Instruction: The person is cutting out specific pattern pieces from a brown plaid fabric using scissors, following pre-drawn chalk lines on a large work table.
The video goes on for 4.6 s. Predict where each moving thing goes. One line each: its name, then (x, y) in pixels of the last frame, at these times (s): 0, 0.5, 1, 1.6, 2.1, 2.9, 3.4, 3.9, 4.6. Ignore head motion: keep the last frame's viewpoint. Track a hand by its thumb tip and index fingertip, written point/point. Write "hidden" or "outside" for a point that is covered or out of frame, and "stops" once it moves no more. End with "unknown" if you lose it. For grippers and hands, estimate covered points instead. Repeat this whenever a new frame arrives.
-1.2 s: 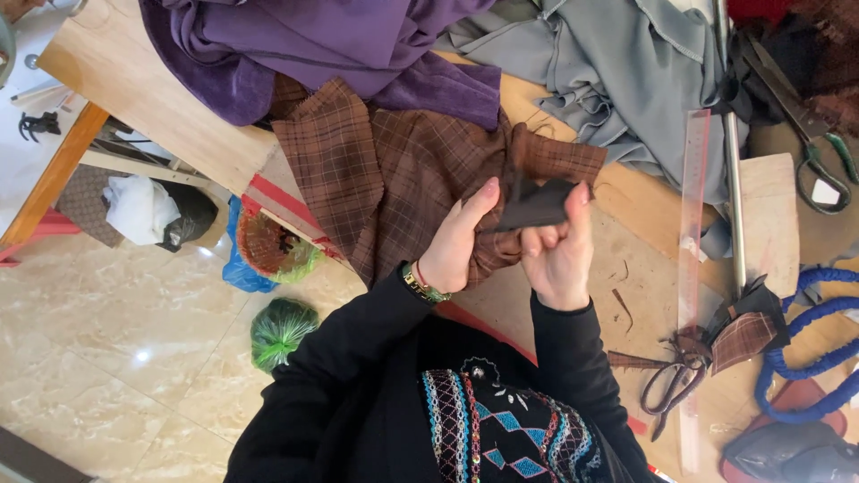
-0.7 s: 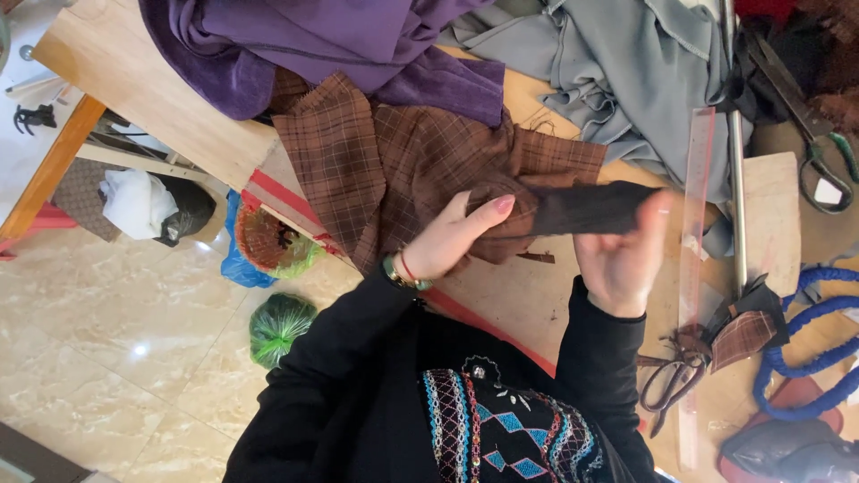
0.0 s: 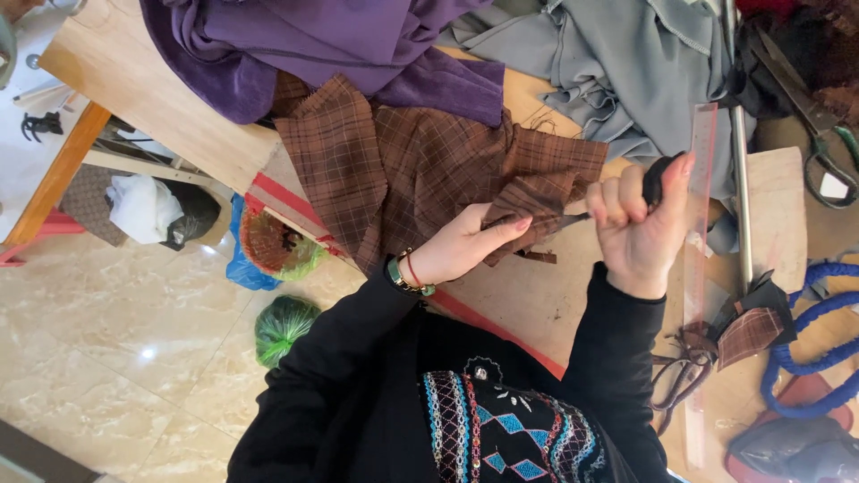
black fabric strip: (655, 182) (585, 182) (543, 175) (551, 183) (540, 172) (544, 190) (554, 190) (533, 198) (563, 190)
left hand: (535, 211)/(535, 244) (524, 202)/(522, 205) (512, 183)/(525, 201) (520, 192)/(516, 220) (508, 183)/(513, 219) (493, 182)/(505, 175) (513, 198)/(518, 219) (514, 202)/(500, 244) (513, 200)/(522, 200)
right hand: (699, 162)/(647, 216) (674, 173)/(619, 180) (526, 196)/(520, 227) (525, 189)/(532, 228) (516, 189)/(502, 204) (561, 187)/(546, 212) (580, 188)/(538, 212) (521, 202)/(511, 235) (603, 193)/(594, 238)

